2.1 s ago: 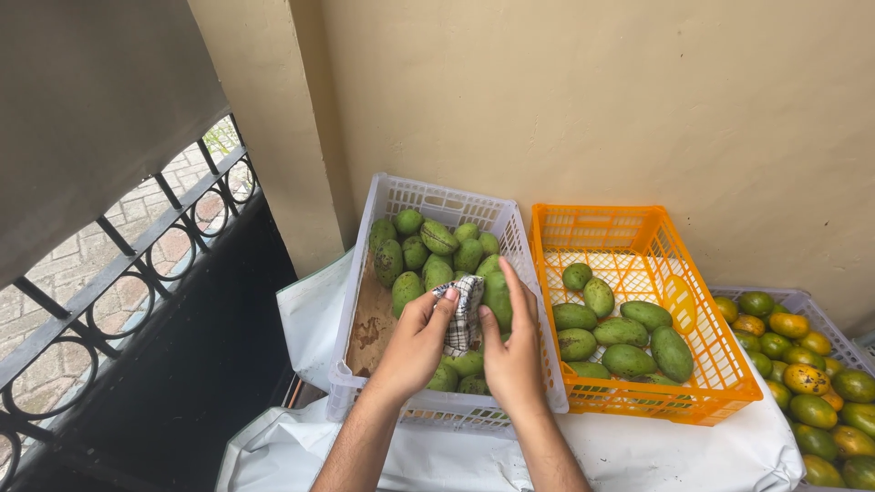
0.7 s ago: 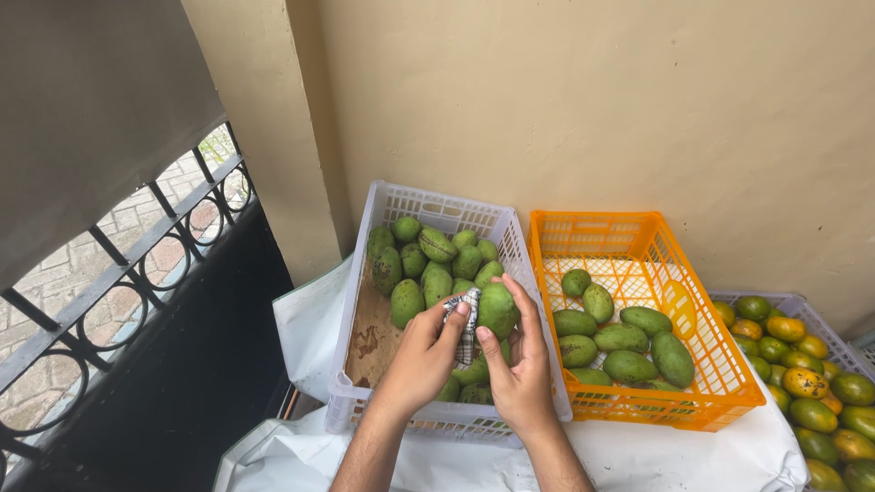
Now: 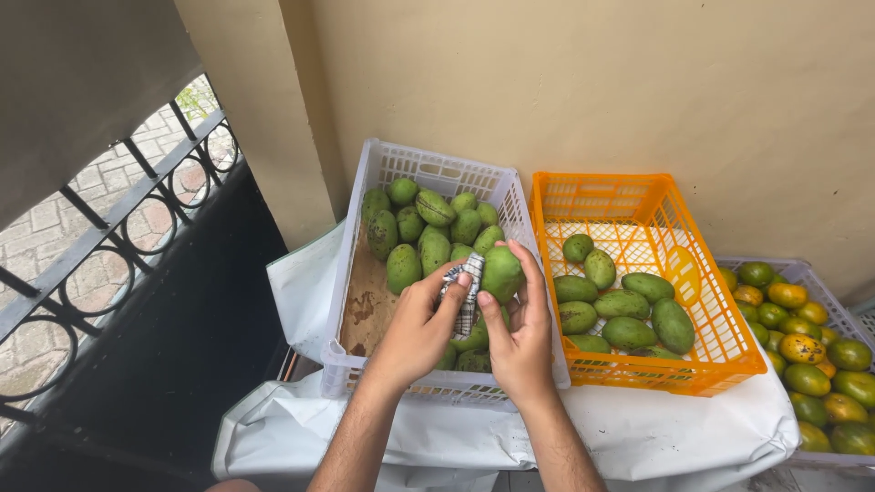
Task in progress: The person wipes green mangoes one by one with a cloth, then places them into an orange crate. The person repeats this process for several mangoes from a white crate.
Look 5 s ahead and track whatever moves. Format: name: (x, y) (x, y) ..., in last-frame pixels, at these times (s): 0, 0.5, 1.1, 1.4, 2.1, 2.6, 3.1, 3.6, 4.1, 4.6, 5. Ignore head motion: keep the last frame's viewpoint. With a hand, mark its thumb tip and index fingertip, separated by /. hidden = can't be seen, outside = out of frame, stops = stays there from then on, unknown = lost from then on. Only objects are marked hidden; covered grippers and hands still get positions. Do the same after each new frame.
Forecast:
black-and-white checked cloth: (465, 286) (464, 272) (460, 277) (461, 279) (458, 276) (473, 277) (471, 269) (472, 281) (479, 283) (496, 287) (472, 280)
green mango with dark blotches: (500, 273) (496, 275) (489, 277) (491, 281) (489, 284) (505, 302) (500, 298) (510, 288) (501, 290) (504, 312) (503, 282)
left hand: (463, 276)/(477, 263) (467, 275)/(475, 250) (466, 276)/(471, 261) (466, 276)/(473, 262) (462, 286)/(463, 261) (476, 287)/(490, 255) (474, 289)/(485, 249) (469, 297)/(490, 252) (474, 307)/(495, 254) (490, 314)/(511, 280) (473, 286)/(487, 252)
right hand: (485, 291)/(511, 240) (477, 294)/(495, 250) (472, 297)/(484, 253) (474, 301)/(492, 250) (474, 301)/(504, 248) (474, 302)/(498, 261) (471, 297)/(493, 259) (470, 308)/(521, 267) (479, 308)/(513, 263) (477, 317)/(491, 273) (473, 310)/(511, 263)

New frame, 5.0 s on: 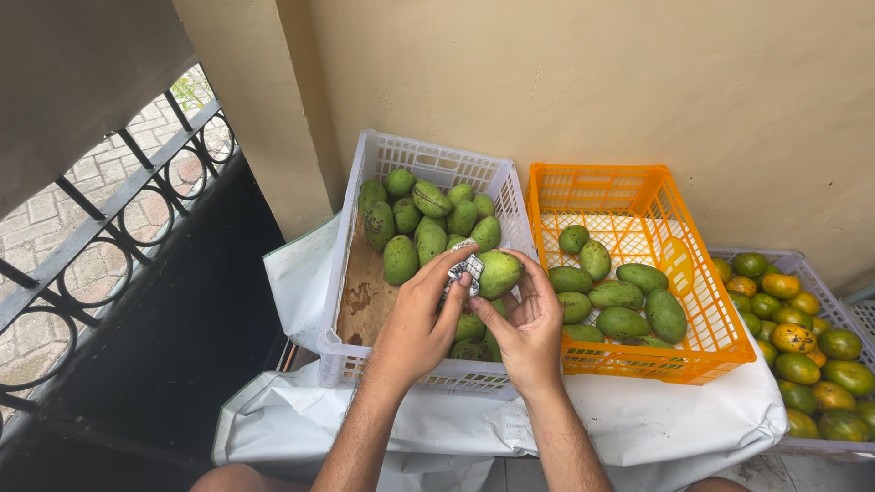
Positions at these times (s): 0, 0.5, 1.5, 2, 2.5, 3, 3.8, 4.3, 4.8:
black-and-white checked cloth: (465, 269) (481, 274) (500, 258) (471, 277) (436, 260) (470, 259) (455, 260) (441, 263) (440, 262)
green mango with dark blotches: (496, 272) (497, 301) (516, 264) (494, 287) (476, 267) (479, 268) (480, 264) (471, 259) (473, 256)
left hand: (465, 276)/(480, 242) (482, 302)/(503, 263) (487, 278)/(511, 242) (466, 278)/(492, 241) (453, 260)/(469, 227) (449, 277)/(486, 259) (452, 279)/(481, 246) (453, 258)/(471, 227) (447, 238)/(466, 211)
right hand: (467, 300)/(504, 253) (462, 310)/(493, 255) (495, 278)/(509, 242) (507, 268)/(491, 254) (466, 275)/(485, 252) (465, 270)/(466, 239) (462, 288)/(480, 240) (448, 274)/(462, 236) (464, 266)/(478, 234)

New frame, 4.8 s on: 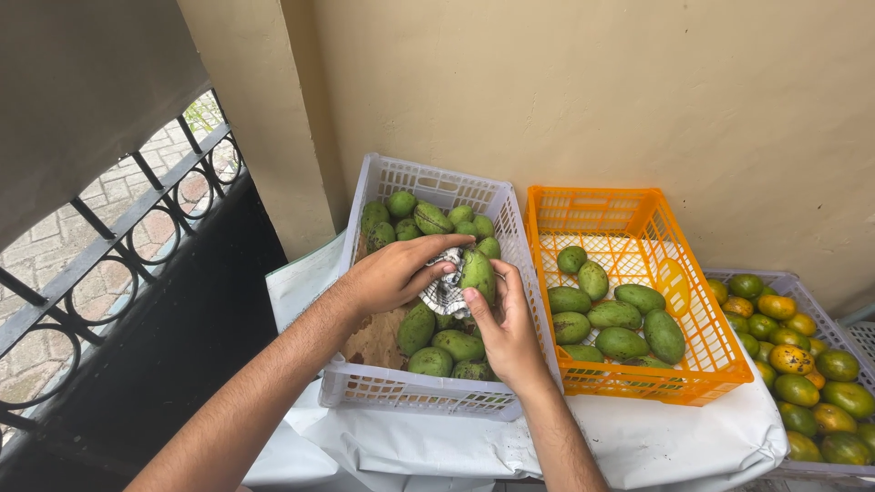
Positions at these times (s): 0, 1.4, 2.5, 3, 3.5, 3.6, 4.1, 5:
green mango with dark blotches: (477, 279) (504, 282) (476, 308) (490, 310) (487, 284) (483, 285) (475, 308) (578, 254)
left hand: (453, 262)/(470, 235) (446, 295)/(458, 277) (430, 277)/(470, 257) (429, 289)/(472, 276) (438, 297)/(478, 266) (434, 293)/(472, 275) (445, 277)/(466, 267) (439, 270)/(448, 258)
right hand: (469, 288)/(482, 258) (487, 295)/(526, 271) (475, 302)/(478, 259) (459, 321)/(477, 270) (467, 316)/(496, 272) (469, 312)/(488, 268) (451, 327)/(483, 263) (559, 274)/(595, 245)

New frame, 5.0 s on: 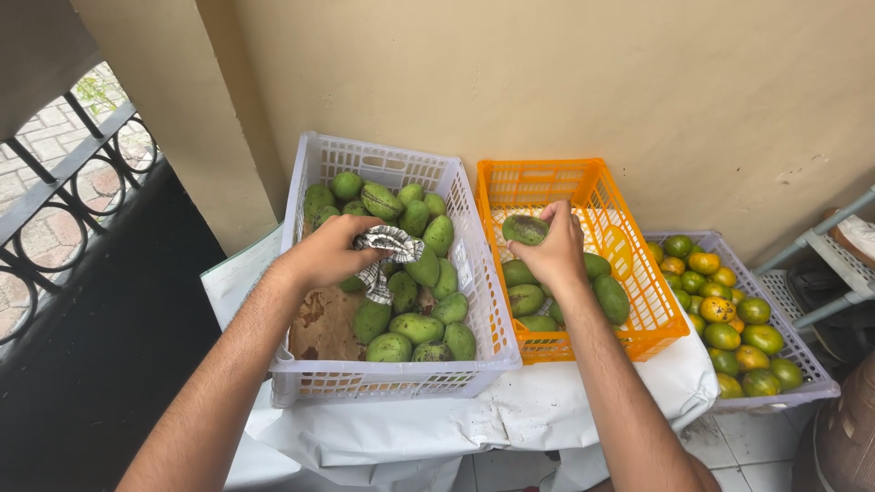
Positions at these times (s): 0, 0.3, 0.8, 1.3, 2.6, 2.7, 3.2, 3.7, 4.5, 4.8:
black-and-white checked cloth: (387, 254) (385, 252) (393, 260) (456, 270) (416, 267) (435, 267) (426, 260) (421, 270) (419, 274) (425, 270)
green mango with dark blotches: (526, 230) (511, 241) (509, 245) stops
green oval mango: (372, 318) (372, 318) (372, 318) (372, 318) (387, 273) (395, 274) (387, 263) (383, 270) stops
left hand: (386, 255)/(396, 243) (383, 251)/(389, 239) (385, 267)/(376, 230) (392, 320)/(382, 281) (404, 298)/(411, 252) (401, 296)/(409, 251) (400, 283)/(409, 242) (394, 279)/(401, 246) (400, 281)/(400, 269) (405, 275)/(402, 264)
right hand: (509, 250)/(542, 219) (502, 256)/(516, 233) (446, 259)/(450, 205) (460, 273)/(452, 244) (436, 278)/(399, 254) (448, 272)/(418, 244) (418, 281)/(400, 242) (407, 292)/(397, 245) (413, 286)/(390, 258) (431, 274)/(412, 242)

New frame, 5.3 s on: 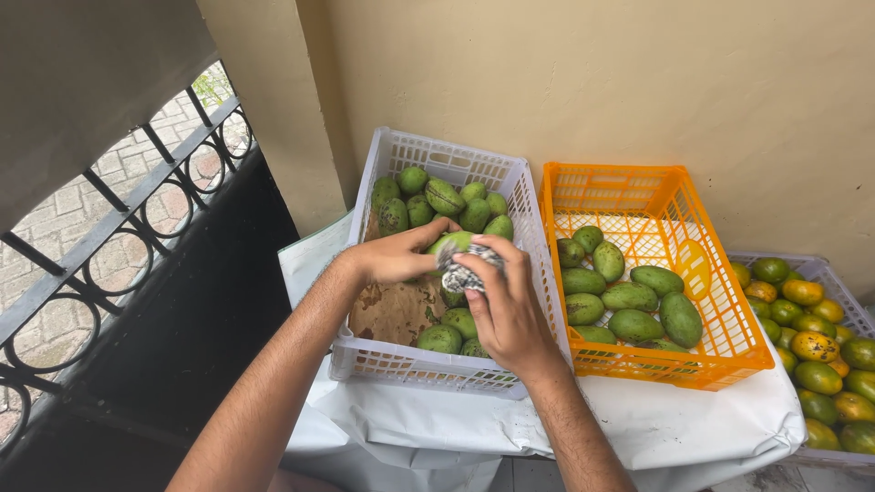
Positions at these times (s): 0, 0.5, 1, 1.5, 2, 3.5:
black-and-white checked cloth: (469, 268) (494, 259) (494, 255) (501, 267) (504, 254) (484, 257)
green oval mango: (453, 249) (457, 274) (460, 266) stops
left hand: (457, 264)/(461, 248) (458, 301)/(476, 250) (464, 291)/(479, 250) (462, 289)/(480, 249) (460, 283)/(476, 245) (456, 288)/(469, 252)
right hand: (470, 285)/(457, 252) (497, 271)/(501, 251) (498, 259)/(493, 222) (483, 263)/(487, 264) (512, 276)/(478, 258) (492, 276)/(479, 223)

